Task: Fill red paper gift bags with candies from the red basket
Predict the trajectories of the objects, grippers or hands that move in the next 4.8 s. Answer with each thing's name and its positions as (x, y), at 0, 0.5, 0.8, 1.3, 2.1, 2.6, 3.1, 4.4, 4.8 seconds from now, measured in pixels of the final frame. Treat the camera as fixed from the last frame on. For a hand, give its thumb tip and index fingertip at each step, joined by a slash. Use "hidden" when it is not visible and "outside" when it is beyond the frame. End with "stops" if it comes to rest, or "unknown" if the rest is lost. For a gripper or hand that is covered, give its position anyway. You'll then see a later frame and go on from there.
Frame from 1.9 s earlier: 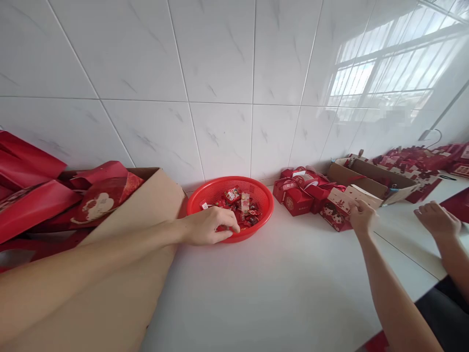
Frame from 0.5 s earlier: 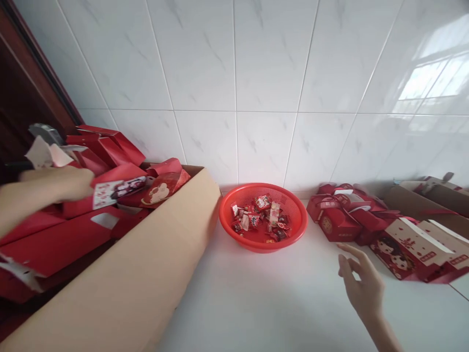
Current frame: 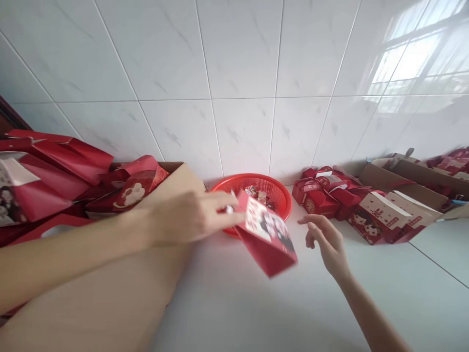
red gift bag with cartoon wedding couple: (265, 235) (255, 266) (247, 260) (249, 259) (253, 256) (253, 263) stops
small bunch of red wrapped candies: hidden hidden hidden hidden hidden hidden hidden (242, 191) (229, 191)
left hand: (214, 207)/(231, 215) (240, 250)/(253, 253) (251, 242)/(251, 252) (247, 242)/(259, 236) (240, 246)/(265, 245) (226, 208)/(232, 213) unknown
right hand: (308, 223)/(303, 222) (272, 237)/(279, 246) (266, 256)/(271, 263) (271, 248)/(286, 269) (268, 246)/(267, 255) (270, 202)/(269, 209) (251, 211)/(241, 203) (248, 197)/(248, 189) (239, 207)/(232, 205)

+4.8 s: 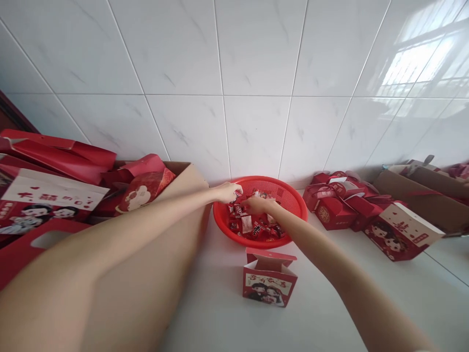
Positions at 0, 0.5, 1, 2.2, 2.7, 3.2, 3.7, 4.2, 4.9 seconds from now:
red and white wrapped candy: hidden hidden (251, 196) (255, 186) (254, 187) (250, 190) stops
small bunch of red wrapped candies: (238, 195) (240, 196) hidden (244, 188) (244, 188) (239, 182) (239, 181) hidden hidden
left hand: (233, 198)/(241, 195) (233, 199)/(241, 197) (250, 190)/(247, 193) (257, 186)/(255, 183) (248, 187)/(254, 180) (248, 189)/(248, 184) (245, 188)/(247, 183) stops
right hand: (248, 212)/(240, 210) (244, 202)/(247, 201) (251, 190)/(251, 191) (253, 193)/(251, 186) (253, 193)/(253, 189) (257, 192)/(257, 186) (253, 205)/(252, 205) (260, 193)/(261, 193) (254, 200)/(257, 197)

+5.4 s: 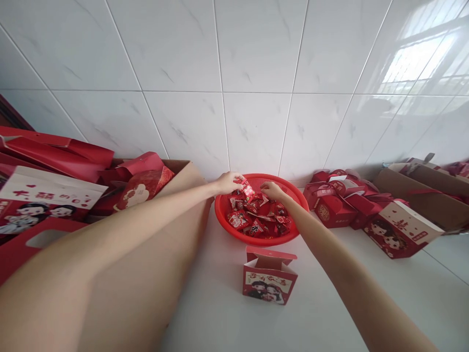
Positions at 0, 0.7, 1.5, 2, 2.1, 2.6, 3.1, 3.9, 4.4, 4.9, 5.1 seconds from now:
red and white wrapped candy: (247, 189) (245, 189) (244, 190) (243, 190) (243, 190) (244, 193) (245, 195) (243, 201) stops
left hand: (242, 188)/(245, 184) (241, 189)/(245, 185) (241, 192)/(245, 188) (241, 192)/(245, 189) (241, 192)/(245, 189) (241, 193)/(245, 191) (242, 195)/(246, 192) (239, 198)/(245, 202) stops
right hand: (257, 189)/(258, 190) (262, 204)/(263, 201) (278, 227)/(276, 218) (272, 204)/(266, 202) (273, 207)/(270, 204) (267, 207)/(267, 206) (266, 211)/(263, 207) (264, 222)/(264, 221) (265, 218)/(264, 221) (263, 207)/(264, 209) (264, 209)/(265, 209)

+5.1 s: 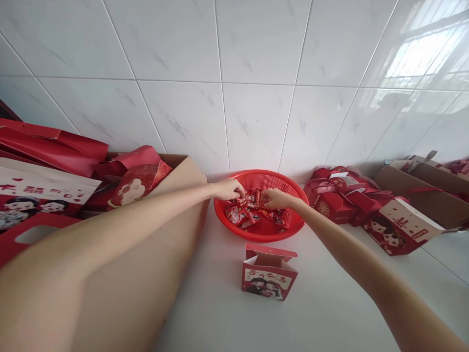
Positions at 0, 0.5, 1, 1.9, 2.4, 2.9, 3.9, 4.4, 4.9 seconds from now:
red and white wrapped candy: (241, 198) (245, 197) (246, 196) hidden hidden hidden (289, 206) (299, 209) (311, 204)
red and gold wrapped candy: hidden hidden hidden (292, 248) (277, 247) (278, 247) hidden hidden hidden
small bunch of red wrapped candies: hidden hidden hidden hidden hidden hidden hidden (263, 220) (282, 238)
left hand: (235, 196)/(243, 201) (241, 196)/(249, 194) (244, 196)/(251, 188) (253, 212)/(245, 215) (250, 237)/(246, 235) (252, 236)/(245, 230) (281, 207)/(291, 212) (266, 245)/(256, 236) (278, 253)/(289, 248)
right hand: (264, 206)/(264, 205) (260, 214)/(257, 215) (259, 213)/(256, 215) (286, 255)/(274, 242) (273, 250)/(271, 245) (275, 249)/(265, 247) (290, 211)/(291, 196) (301, 217)/(303, 207) (308, 215)/(312, 206)

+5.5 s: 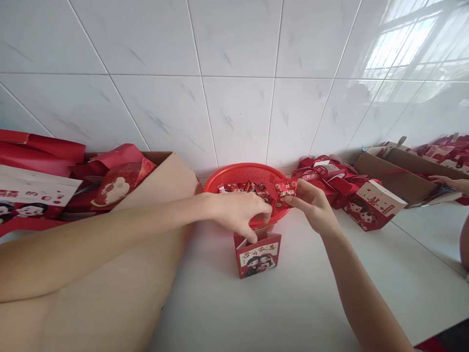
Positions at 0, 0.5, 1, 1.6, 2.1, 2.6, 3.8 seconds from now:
red gift bag with cartoon wedding couple: (257, 253) (258, 245) (262, 246) (263, 246) (263, 246) (263, 239) (274, 226)
red and white wrapped candy: (287, 192) (273, 202) (265, 211) (261, 217) hidden hidden hidden
left hand: (256, 244)/(259, 231) (251, 215)/(253, 213) (247, 213)/(252, 220) (245, 214)/(261, 219) (244, 215)/(259, 219) (251, 216)/(264, 221) (265, 200)/(268, 198)
right hand: (284, 196)/(280, 186) (277, 209)/(281, 200) (270, 214)/(270, 206) (270, 219)/(260, 222) (256, 231)/(257, 243) (278, 228)/(273, 202) (293, 194)/(290, 195)

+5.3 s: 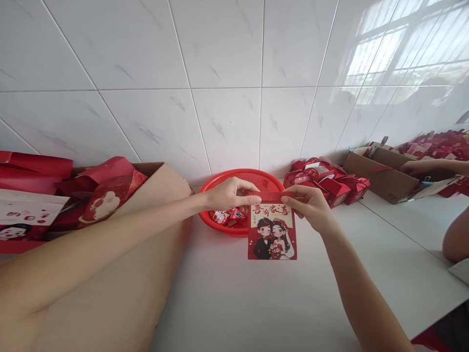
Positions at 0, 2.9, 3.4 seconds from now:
red gift bag with cartoon wedding couple: (272, 228) (389, 197) (389, 197)
red gift bag with gold floral emblem: (109, 192) hidden (212, 173)
right hand: (281, 198)/(280, 199) (316, 217)/(314, 217) (312, 213)/(309, 214)

